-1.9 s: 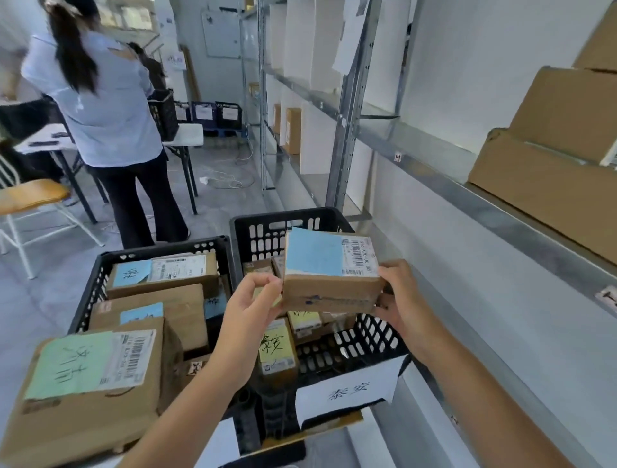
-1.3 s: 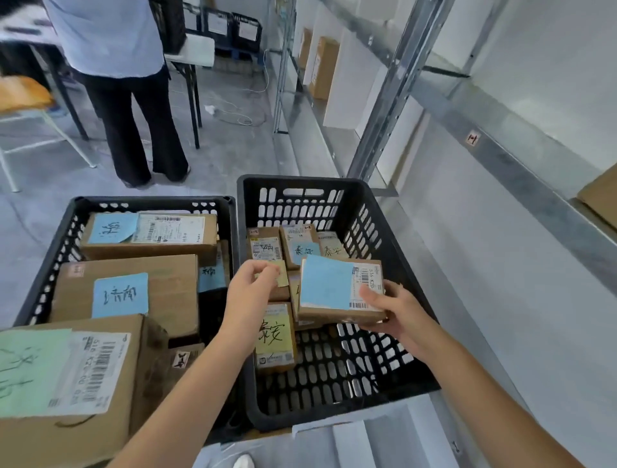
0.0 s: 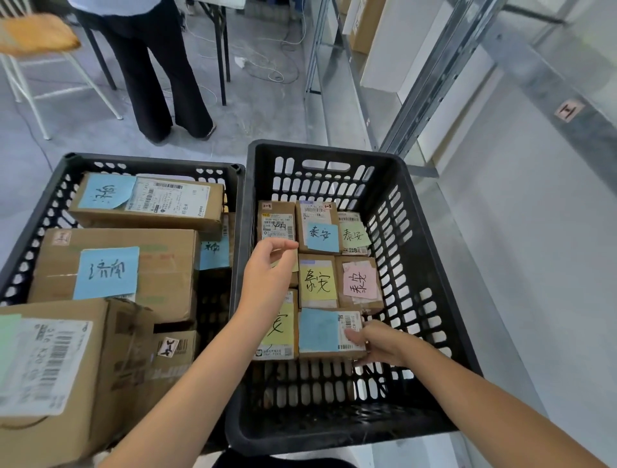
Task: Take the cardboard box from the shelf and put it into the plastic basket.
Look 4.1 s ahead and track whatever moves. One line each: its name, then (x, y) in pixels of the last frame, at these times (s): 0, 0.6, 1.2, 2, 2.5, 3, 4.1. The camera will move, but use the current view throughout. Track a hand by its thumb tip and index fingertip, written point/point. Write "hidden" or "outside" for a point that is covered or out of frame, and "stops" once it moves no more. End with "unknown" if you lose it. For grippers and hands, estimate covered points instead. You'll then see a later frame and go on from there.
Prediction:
small taped cardboard box with green note: hidden hidden outside outside outside outside (601, 274)
left hand: (290, 252)/(297, 243) (316, 269)/(323, 253) (482, 343)/(481, 290) unknown
right hand: (344, 338)/(339, 335) (363, 302)/(371, 287) (511, 339)/(542, 296) unknown

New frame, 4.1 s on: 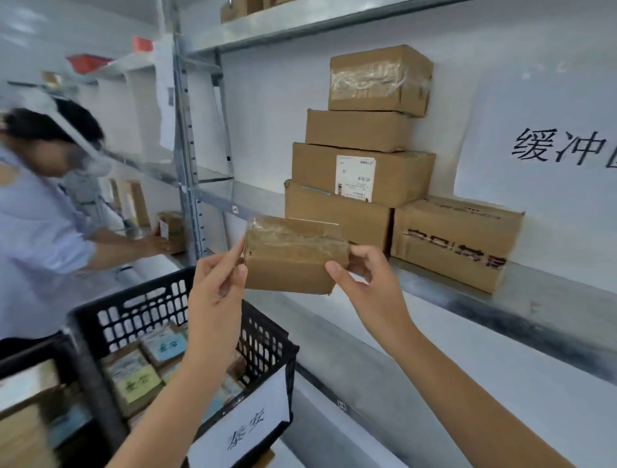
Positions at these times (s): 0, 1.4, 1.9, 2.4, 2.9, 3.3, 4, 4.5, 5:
small taped cardboard box with green note: (295, 256) (222, 332) (250, 355) (254, 367) (255, 374) (248, 373) (252, 386) (248, 380) (246, 373)
left hand: (243, 267)/(243, 236) (181, 306)/(173, 319) (165, 325)/(170, 333) (159, 340)/(164, 340) (167, 340)/(170, 337) (165, 341)/(169, 340) (167, 343)/(171, 341) (170, 346)/(174, 340) (198, 322)/(193, 311)
right hand: (328, 265)/(339, 256) (196, 342)/(206, 300) (225, 358)/(246, 324) (226, 371)/(249, 333) (229, 382)/(247, 338) (238, 387)/(230, 354) (260, 386)/(232, 361) (245, 387)/(228, 362) (228, 330)/(231, 303)

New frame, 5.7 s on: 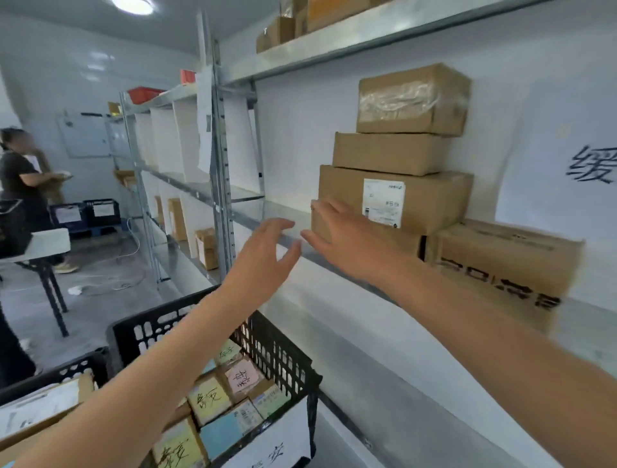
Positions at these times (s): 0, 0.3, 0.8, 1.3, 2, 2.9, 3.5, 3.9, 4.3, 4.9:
taped cardboard box with written blue note: (413, 100) (413, 100) (410, 101) (357, 88) (215, 279) (178, 353) (188, 354) (198, 350) (213, 376) (218, 434)
left hand: (299, 240)/(295, 221) (345, 165)/(343, 148) (372, 107)/(364, 108) (314, 101)/(306, 88) (173, 286)/(171, 297) (148, 389)/(143, 379) (141, 367)/(149, 360) (167, 366)/(159, 358) (150, 385)/(160, 375) (147, 382)/(157, 369)
right hand: (301, 228)/(312, 200) (402, 159)/(412, 132) (441, 97)/(455, 89) (390, 89)/(407, 48) (250, 265)/(259, 256) (200, 336)/(208, 330) (215, 333)/(216, 333) (213, 340)/(213, 342) (221, 362)/(230, 365) (220, 423)/(229, 427)

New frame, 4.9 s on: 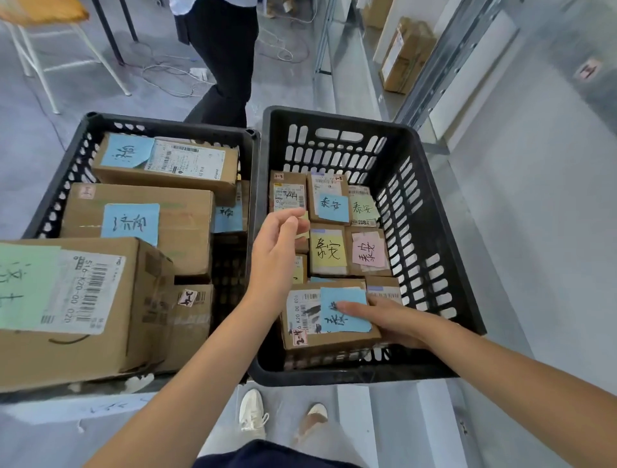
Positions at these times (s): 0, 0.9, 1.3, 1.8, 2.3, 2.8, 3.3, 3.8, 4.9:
taped cardboard box with written blue note: (330, 316) (312, 332) stops
left hand: (288, 221)/(304, 212) (295, 219)/(309, 214) (322, 223)/(330, 214) (491, 219)/(493, 176) unknown
right hand: (338, 309)/(339, 304) (320, 304)/(323, 304) (359, 249)/(359, 262) (541, 199)/(543, 171) unknown

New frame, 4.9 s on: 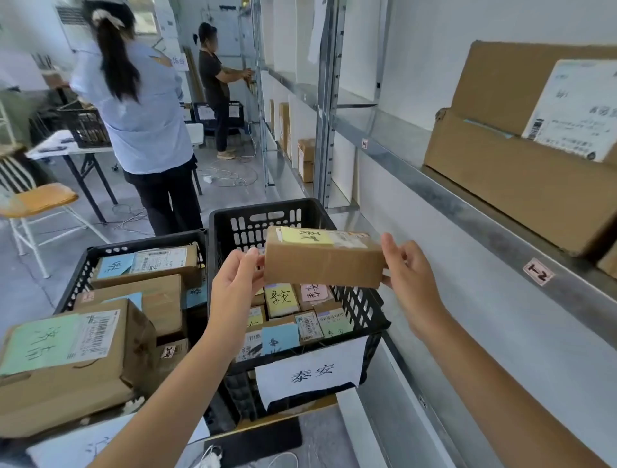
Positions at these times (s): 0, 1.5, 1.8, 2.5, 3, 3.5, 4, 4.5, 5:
flat cardboard box with yellow note: (324, 257) (325, 290) (321, 304) (322, 331) (315, 319) stops
large cardboard box with white labels and blue note: (540, 101) (540, 101) (540, 101) (540, 101) (540, 101) (540, 101) (540, 101) (540, 101) (584, 97)
left hand: (254, 253)/(263, 266) (255, 252)/(266, 255) (253, 261)/(266, 263) (253, 266)/(268, 270) (280, 274)/(283, 268) (314, 256)/(312, 227) (416, 238)/(422, 190) (533, 147)/(538, 99) (476, 46)/(444, 64)
right hand: (384, 236)/(384, 261) (306, 265)/(313, 252) (295, 287)/(287, 277) (313, 283)/(316, 301) (309, 265)/(316, 268) (341, 239)/(353, 218) (543, 179)/(576, 137) outside outside

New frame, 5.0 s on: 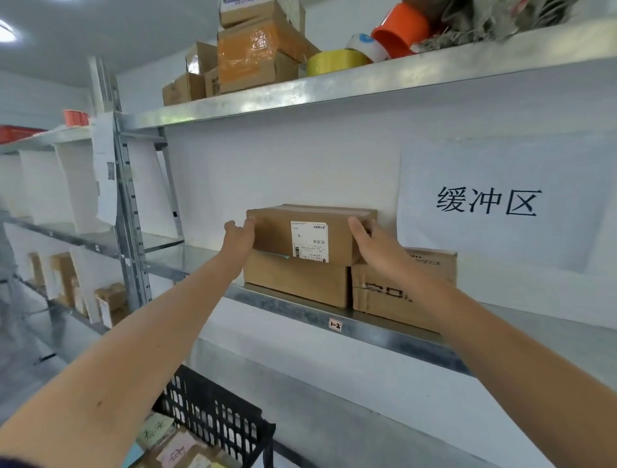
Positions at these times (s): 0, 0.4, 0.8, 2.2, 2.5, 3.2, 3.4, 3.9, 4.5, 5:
large cardboard box with white labels and blue note: (308, 234) (295, 227) (240, 269) (225, 410) (231, 429) (160, 421) (167, 389) (149, 404) (109, 433) (100, 451)
left hand: (250, 216)/(235, 223) (231, 214)/(232, 218) (144, 271)/(134, 290) outside/(112, 460) outside outside outside outside/(51, 467) (51, 449)/(46, 443) (48, 449)/(44, 439)
right hand: (349, 214)/(351, 225) (350, 200)/(353, 218) (301, 264)/(322, 250) (319, 409)/(305, 377) (302, 398)/(309, 390) (213, 398)/(215, 387) (205, 370)/(213, 367) (169, 373)/(184, 371) (132, 396)/(143, 398) (134, 403)/(138, 403)

